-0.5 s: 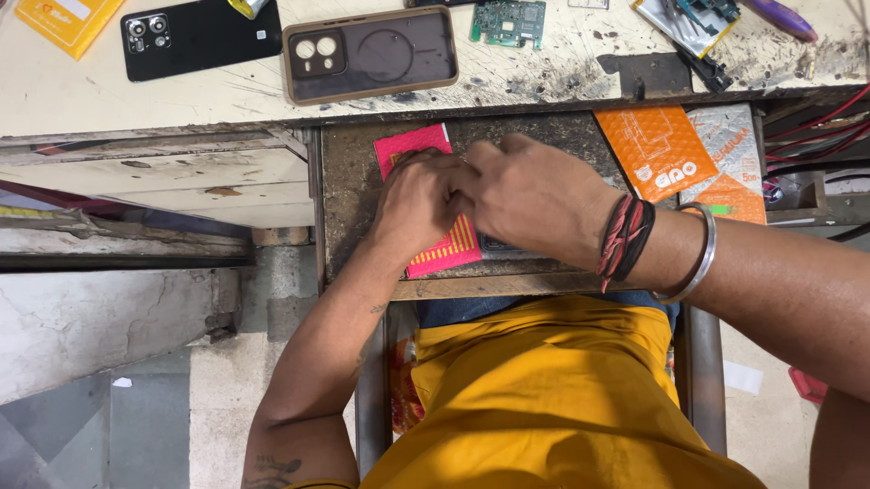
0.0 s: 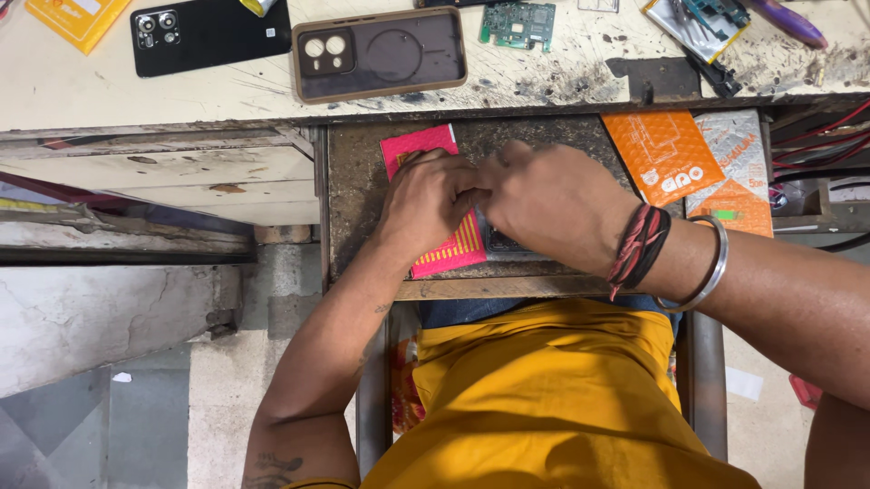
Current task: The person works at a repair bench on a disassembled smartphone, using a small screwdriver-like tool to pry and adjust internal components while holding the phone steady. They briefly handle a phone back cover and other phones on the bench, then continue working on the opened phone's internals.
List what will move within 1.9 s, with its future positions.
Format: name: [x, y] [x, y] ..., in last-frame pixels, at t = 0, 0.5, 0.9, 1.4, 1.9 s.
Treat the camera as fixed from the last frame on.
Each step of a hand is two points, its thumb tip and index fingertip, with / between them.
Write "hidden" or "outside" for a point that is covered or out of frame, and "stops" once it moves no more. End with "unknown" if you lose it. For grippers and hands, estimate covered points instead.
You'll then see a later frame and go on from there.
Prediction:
right hand: [518, 210]/[518, 202] [515, 214]/[516, 206] [529, 200]/[534, 196] [535, 212]/[520, 202] [520, 211]/[524, 201]

